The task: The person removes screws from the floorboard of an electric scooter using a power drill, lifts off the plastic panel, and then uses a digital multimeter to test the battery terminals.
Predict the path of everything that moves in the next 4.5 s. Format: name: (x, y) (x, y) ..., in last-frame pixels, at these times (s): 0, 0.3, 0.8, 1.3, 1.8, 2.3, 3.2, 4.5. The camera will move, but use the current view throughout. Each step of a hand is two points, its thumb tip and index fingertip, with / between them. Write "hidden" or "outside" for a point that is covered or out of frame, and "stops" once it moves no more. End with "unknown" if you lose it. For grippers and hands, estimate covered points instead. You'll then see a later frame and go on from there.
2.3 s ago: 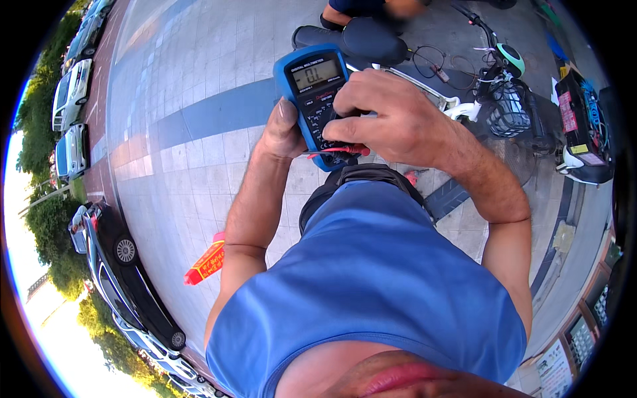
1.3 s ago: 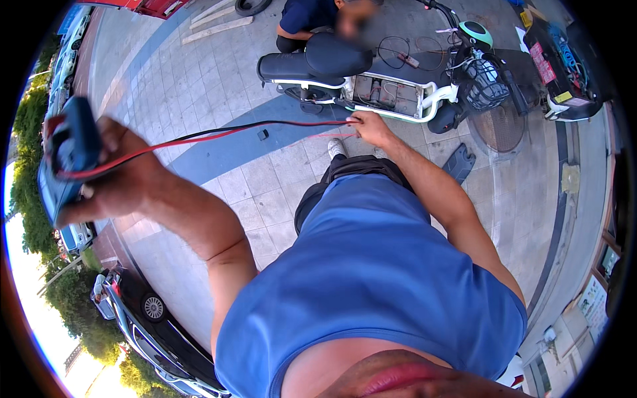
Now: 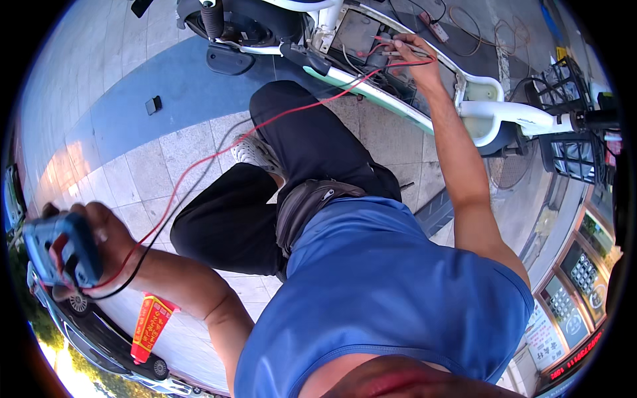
blue digital multimeter: (62, 251) (127, 189) (180, 133) (207, 138) (256, 132) (279, 137) (289, 142) (274, 139)
red test probe with lead: (400, 44) (390, 41) (382, 43) (382, 41) (363, 34) (363, 30) (364, 32) (427, 66)
black test probe with lead: (408, 48) (399, 44) (390, 41) (389, 40) (369, 35) (368, 33) (367, 35) (432, 69)
left hand: (65, 310)/(49, 224) (102, 242)/(104, 168) (129, 166)/(152, 97) (159, 169)/(184, 99) (209, 138)/(250, 87) (230, 129)/(286, 94) (241, 130)/(295, 101) (228, 139)/(275, 98)
right hand: (396, 44)/(394, 41) (381, 42)/(379, 36) (373, 39)/(371, 32) (369, 40)/(368, 32) (355, 40)/(354, 34) (354, 38)/(352, 33) (353, 40)/(352, 35) (415, 73)/(415, 68)

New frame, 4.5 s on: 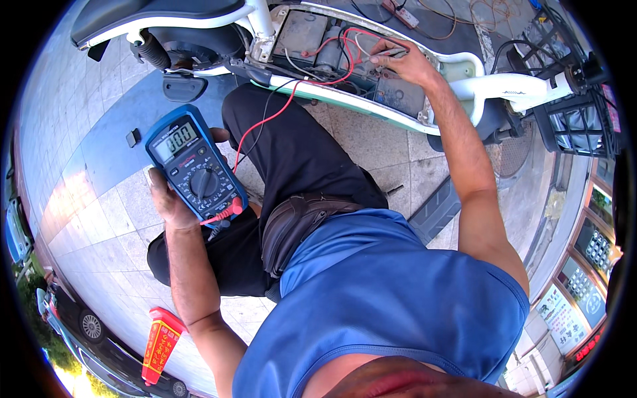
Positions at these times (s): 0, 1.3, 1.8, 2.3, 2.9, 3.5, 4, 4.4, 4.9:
blue digital multimeter: (196, 167) (207, 163) (206, 171) (212, 168) (211, 163) (212, 161) (207, 166) (202, 169) (207, 165)
red test probe with lead: (386, 52) (377, 59) (382, 48) (373, 54) (384, 61) (369, 48) (376, 57) stops
black test probe with lead: (392, 55) (384, 61) (385, 51) (378, 57) (387, 64) (373, 50) (380, 60) stops
left hand: (144, 176)/(197, 123) (159, 161)/(225, 121) (161, 172)/(217, 124) (167, 165)/(220, 123) (166, 160)/(227, 125) (166, 156)/(227, 122) (162, 163)/(222, 124) (156, 167)/(218, 128) (161, 166)/(218, 123)

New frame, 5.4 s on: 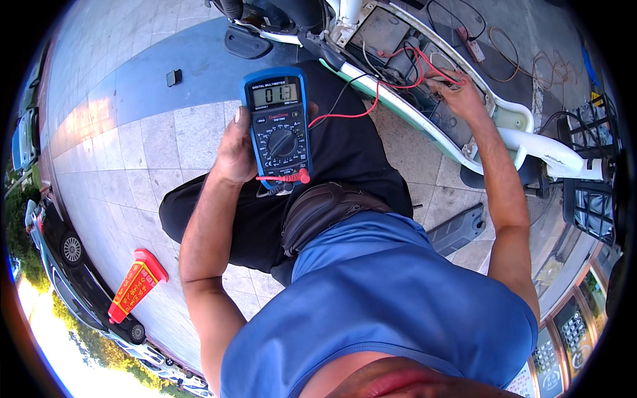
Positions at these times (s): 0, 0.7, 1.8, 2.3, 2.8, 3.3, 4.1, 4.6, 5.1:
blue digital multimeter: (278, 128) (325, 145) (351, 148) stops
red test probe with lead: (445, 79) (448, 75) (448, 76) (427, 56) (426, 55) (428, 51) (426, 46) (441, 50) (413, 54)
black test probe with lead: (447, 84) (447, 81) (443, 79) (428, 67) (463, 95) (463, 100) (458, 98) (454, 91) (455, 88)
left hand: (232, 108)/(296, 94) (315, 139)/(320, 138) (336, 117)/(322, 96) (433, 68)/(435, 51) (428, 70)/(421, 59) (433, 66)/(418, 56) (429, 62)/(412, 53) (439, 64)/(427, 53) (422, 69)/(412, 62)
right hand: (430, 83)/(428, 78) (437, 71)/(430, 71) (433, 73)/(432, 70) (419, 73)/(422, 65) (456, 80)/(444, 89) (460, 83)/(445, 90) (454, 82)/(439, 87) (443, 82)/(441, 83) (441, 82)/(439, 84)

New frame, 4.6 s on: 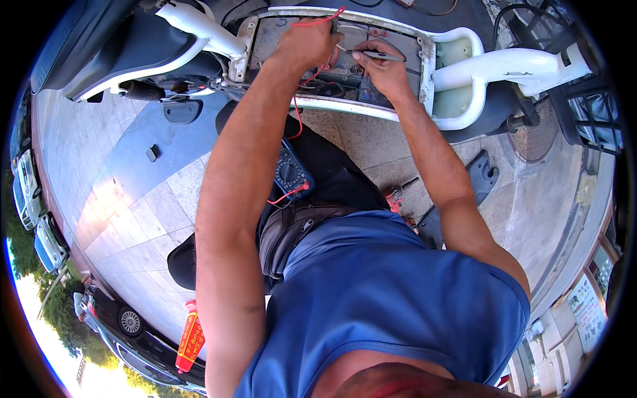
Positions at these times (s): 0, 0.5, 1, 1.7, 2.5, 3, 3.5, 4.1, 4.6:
red test probe with lead: (334, 22) (304, 47) (307, 42) (294, 47) (338, 47) (297, 45) (302, 53) stops
left hand: (340, 37)/(324, 33) (320, 56)/(310, 54) (322, 53)/(309, 49) (313, 54)/(306, 53) (341, 57)/(334, 49) (312, 59)/(297, 55) (308, 64)/(293, 62) (308, 65)/(293, 64) (313, 62)/(303, 55)

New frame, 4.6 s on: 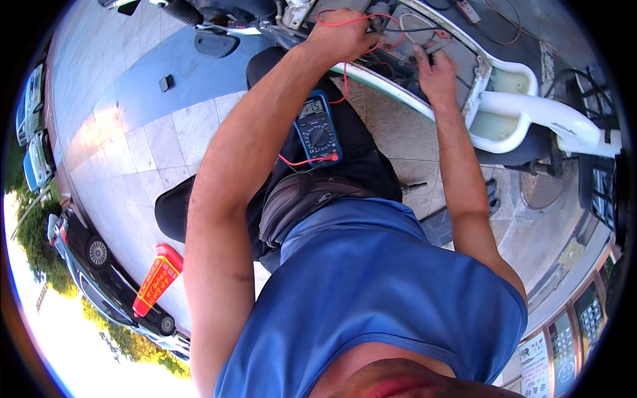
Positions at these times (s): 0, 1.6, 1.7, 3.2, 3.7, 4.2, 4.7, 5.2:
red test probe with lead: (370, 22) (431, 94) (430, 92) (425, 79) (426, 50) (430, 28) (438, 36) (466, 33)
black test probe with lead: (432, 49) (447, 73) (447, 73) (457, 49) (485, 51) (467, 37) (459, 29) (478, 23)
left hand: (378, 37)/(368, 28) (429, 105)/(436, 85) (430, 106)/(436, 88) (424, 102)/(424, 92) (438, 57)/(428, 53) (440, 40)/(426, 35) (442, 44)/(426, 42) (463, 52)/(460, 49)
right hand: (415, 48)/(420, 49) (434, 69)/(434, 64) (435, 69)/(436, 63) (436, 51)/(440, 57) (470, 39)/(469, 39) (450, 31)/(454, 33) (444, 26)/(450, 29) (440, 30)/(444, 30)

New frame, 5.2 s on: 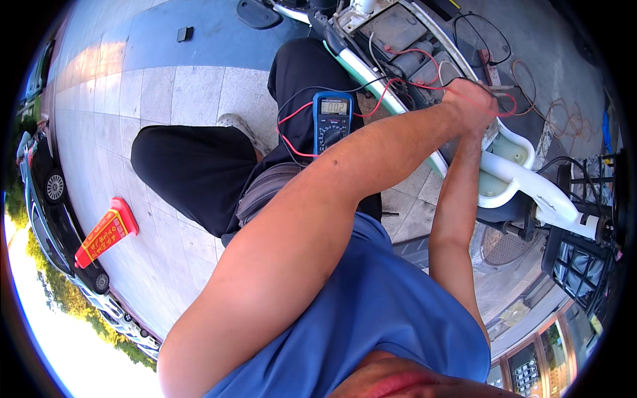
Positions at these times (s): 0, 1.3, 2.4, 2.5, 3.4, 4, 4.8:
red test probe with lead: (489, 96) (475, 100) (460, 101) (461, 100) (471, 83) (474, 80) (389, 88)
black test probe with lead: (500, 89) (492, 86) (485, 84) (490, 85) (494, 86) (497, 86) (465, 82)
left hand: (480, 111)/(477, 106) (471, 107)/(474, 85) (457, 110)/(454, 101) (456, 110)/(452, 101) (461, 98)/(454, 92) (464, 96)/(457, 93) (387, 114)/(377, 102)
right hand: (463, 82)/(467, 84) (476, 80)/(473, 81) (470, 80)/(471, 84) (474, 80)/(471, 84) (475, 80)/(476, 85) (473, 80)/(475, 83) (457, 70)/(459, 66)

